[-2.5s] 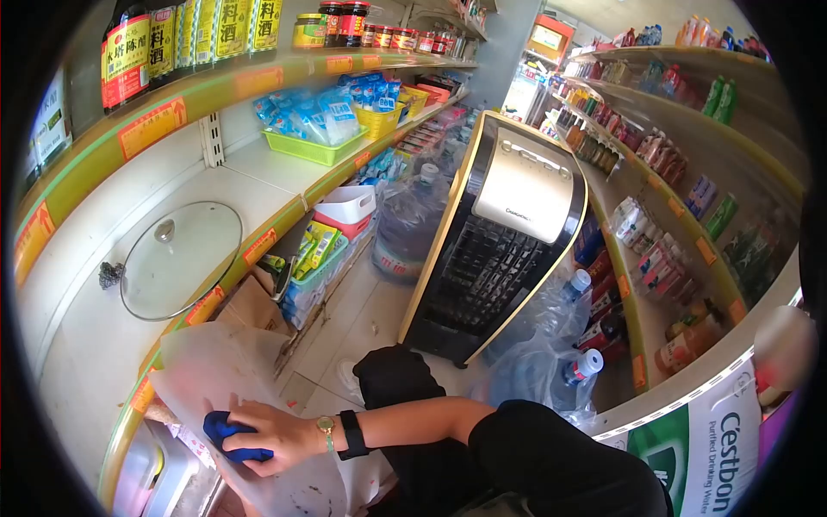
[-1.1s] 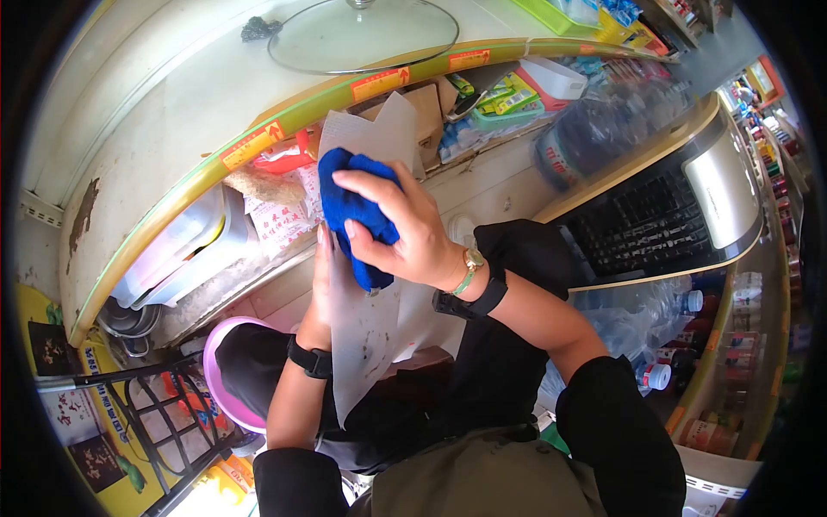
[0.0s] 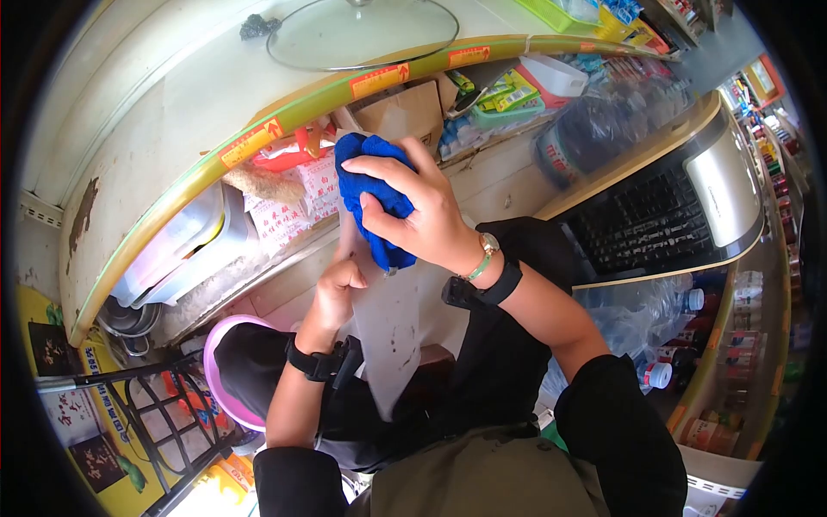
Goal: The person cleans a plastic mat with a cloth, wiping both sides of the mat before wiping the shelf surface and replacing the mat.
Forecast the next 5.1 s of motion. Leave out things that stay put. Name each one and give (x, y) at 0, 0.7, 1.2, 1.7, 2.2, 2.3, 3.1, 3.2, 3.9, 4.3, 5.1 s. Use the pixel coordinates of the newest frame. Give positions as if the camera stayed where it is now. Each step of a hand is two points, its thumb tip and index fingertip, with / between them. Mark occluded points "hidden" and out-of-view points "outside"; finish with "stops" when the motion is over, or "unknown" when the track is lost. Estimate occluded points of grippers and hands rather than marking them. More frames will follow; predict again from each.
translucent plastic mat: (392, 291) (339, 269) (333, 268) (325, 262) (323, 268) (315, 262) (357, 217) (346, 216) (357, 277) (340, 277) (352, 268)
blue cloth: (375, 198) (359, 221) (335, 232) (336, 218) (334, 244) (327, 254) (329, 255) (325, 255) (352, 240) (363, 200) (342, 201)
left hand: (362, 279)/(365, 199) (242, 223)/(297, 170) (268, 221)/(319, 168) (273, 219)/(319, 186) (265, 219)/(308, 175) (267, 220)/(318, 172) (266, 233)/(296, 187) (267, 245)/(280, 206) (315, 218)/(340, 200) (294, 212)/(318, 187) (290, 194)/(323, 179)
right hand: (369, 198)/(353, 165) (356, 245)/(336, 212) (333, 281)/(321, 213) (341, 239)/(314, 205) (336, 270)/(312, 239) (335, 284)/(307, 260) (335, 287)/(319, 248) (334, 291)/(319, 260) (341, 259)/(336, 221) (356, 185)/(354, 158) (325, 201)/(315, 174)

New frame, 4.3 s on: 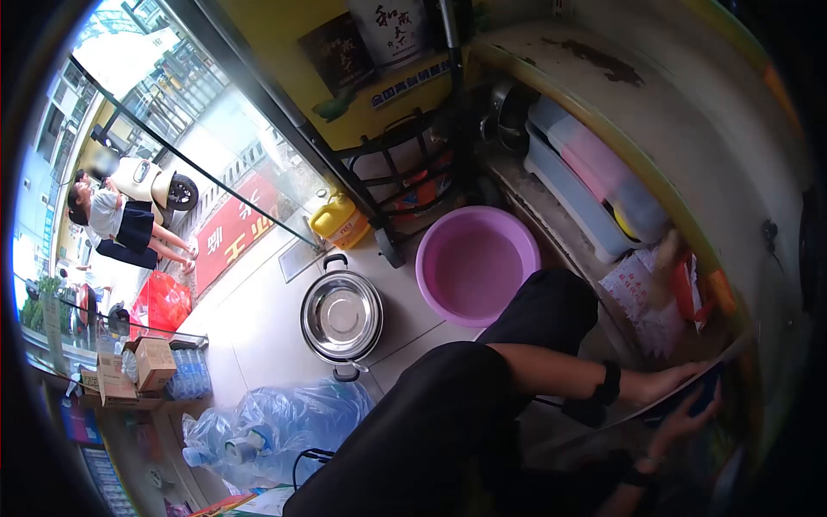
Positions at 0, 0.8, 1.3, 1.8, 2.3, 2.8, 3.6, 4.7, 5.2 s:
translucent plastic mat: (659, 401) (651, 399) (636, 406) (645, 397) (657, 381) (660, 377) (648, 390) (653, 376) (642, 357)
blue cloth: (691, 394) (701, 388) (695, 386) (690, 384) (691, 384) (698, 385) (689, 396) (703, 370) (693, 386)
left hand: (706, 365)/(717, 377) (707, 349)/(714, 371) (704, 344)/(712, 366) (698, 344)/(708, 367) (694, 351)/(697, 352) (700, 342)/(697, 361) (702, 358)/(698, 372) (689, 342)/(708, 376) (690, 311)/(707, 354)
right hand: (702, 388)/(717, 381) (701, 375)/(717, 364) (683, 381)/(702, 370) (700, 372)/(715, 361) (679, 378)/(705, 369) (687, 382)/(712, 370) (712, 381)/(717, 379) (680, 377)/(707, 361) (675, 389)/(702, 367)

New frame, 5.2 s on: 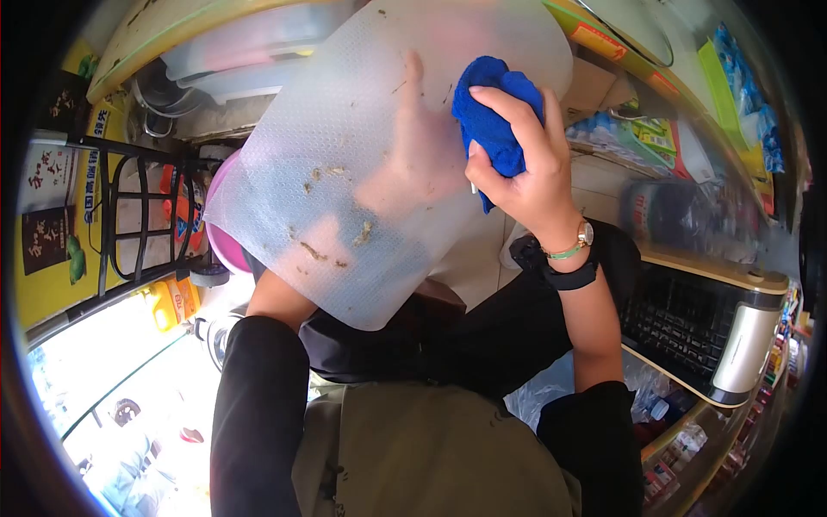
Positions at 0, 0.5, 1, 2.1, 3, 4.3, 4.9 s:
translucent plastic mat: (394, 155) (388, 150) (396, 151) (415, 130) (415, 121) (495, 131) (509, 146)
blue cloth: (498, 123) (411, 211) (502, 129) (507, 137) (450, 168) (456, 185) (433, 219)
left hand: (396, 53)/(497, 67) (285, 167)/(388, 158) (398, 90)/(483, 112) (438, 76)/(504, 90) (432, 93)/(467, 88) (451, 75)/(540, 98) (433, 42)/(538, 69)
right hand: (477, 146)/(475, 92) (408, 250)/(377, 233) (483, 138)/(492, 97) (474, 152)/(493, 106) (436, 212)/(410, 197) (446, 201)/(431, 182) (430, 239)/(412, 237)

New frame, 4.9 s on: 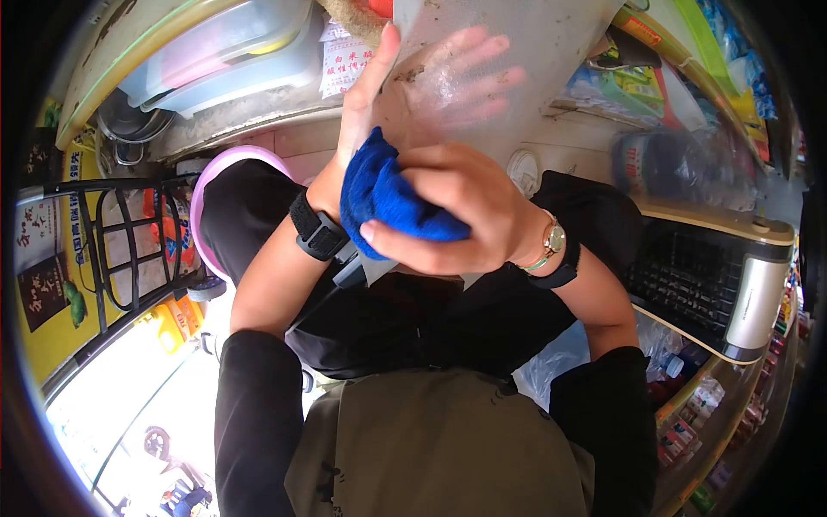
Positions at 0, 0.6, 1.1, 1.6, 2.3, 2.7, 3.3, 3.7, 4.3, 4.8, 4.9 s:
translucent plastic mat: (472, 110) (472, 112) (470, 110) (451, 120) (456, 117) (433, 94) (470, 122) (452, 120) (439, 140) (451, 153) (453, 153)
blue cloth: (394, 204) (394, 205) (410, 205) (498, 123) (411, 210) (497, 118) (451, 135) (490, 107) (487, 106) (411, 182) (415, 165)
left hand: (367, 12)/(493, 20) (394, 19)/(480, 30) (391, 27)/(482, 38) (401, 29)/(487, 46) (423, 42)/(481, 50) (425, 63)/(472, 64) (397, 52)/(493, 48) (375, 40)/(482, 50) (337, 34)/(474, 26) (369, 42)/(497, 47) (371, 40)/(498, 49)
right hand: (398, 226)/(369, 230) (407, 232)/(376, 237) (417, 237)/(389, 239) (487, 124)/(491, 82) (422, 237)/(403, 236) (472, 140)/(486, 106) (429, 180)/(430, 127) (466, 132)/(473, 85) (467, 134)/(467, 109) (420, 195)/(398, 194) (426, 179)/(400, 173)

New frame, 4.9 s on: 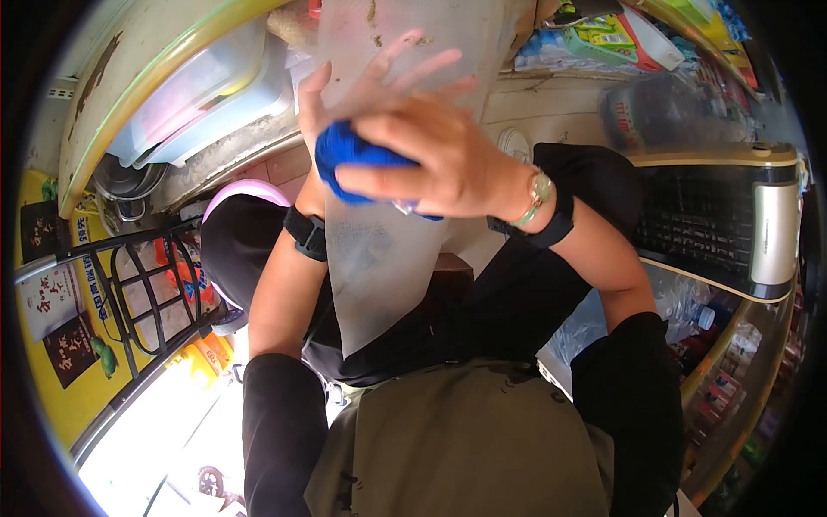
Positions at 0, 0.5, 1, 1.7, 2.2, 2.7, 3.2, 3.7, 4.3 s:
translucent plastic mat: (401, 142) (409, 147) (395, 146) (395, 148) (380, 155) (363, 149) (353, 149) (388, 146) (341, 103)
blue cloth: (362, 162) (375, 138) (347, 186) (346, 220) (380, 143) (403, 128) (497, 63) (448, 95) (388, 112)
left hand: (298, 61)/(419, 32) (323, 57)/(432, 44) (323, 51)/(399, 43) (326, 58)/(389, 43) (295, 55)/(361, 35) (261, 66)/(335, 25) (243, 68)/(298, 18) (246, 68)/(348, 26) (332, 71)/(403, 56)
right hand: (381, 173)/(345, 172) (385, 157)/(353, 153) (370, 210)/(349, 214) (363, 250)/(350, 257) (390, 165)/(362, 153) (409, 158)/(382, 137) (490, 40)/(502, 4) (434, 87)/(435, 45) (389, 145)/(371, 114)

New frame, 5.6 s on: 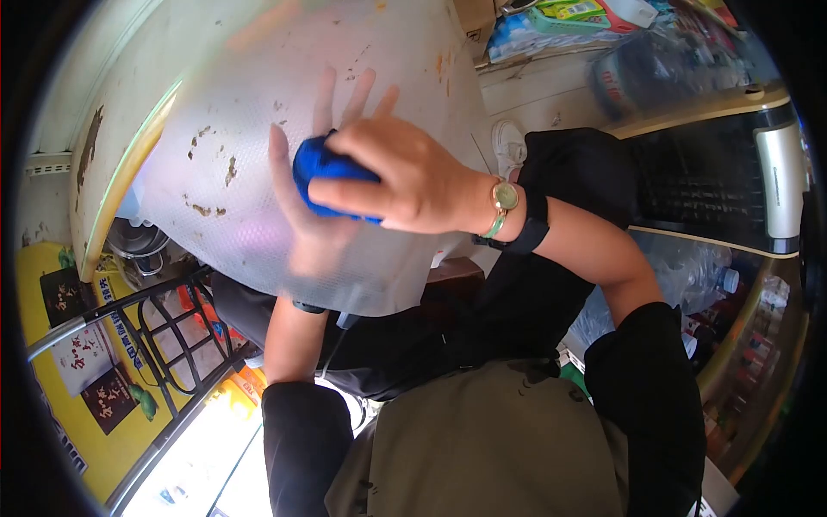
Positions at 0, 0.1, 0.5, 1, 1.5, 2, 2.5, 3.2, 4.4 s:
translucent plastic mat: (317, 155) (319, 155) (304, 152) (300, 159) (296, 163) (312, 146) (324, 164) (337, 150) (326, 157)
blue cloth: (333, 174) (338, 158) (373, 86) (369, 79) (382, 71) (394, 72) (362, 140) (334, 178) (344, 165)
left hand: (263, 131)/(338, 73) (261, 130)/(336, 72) (261, 123)/(334, 72) (272, 122)/(338, 74) (283, 116)/(357, 69) (268, 120)/(343, 65) (285, 123)/(355, 68) (274, 127)/(357, 66) (278, 134)/(361, 77)
right hand: (351, 191)/(316, 179) (356, 178)/(321, 165) (374, 119)/(346, 87) (369, 117)/(340, 81) (372, 95)/(354, 52) (383, 112)/(361, 73) (366, 176)/(333, 157) (355, 196)/(318, 193) (361, 188)/(327, 192)

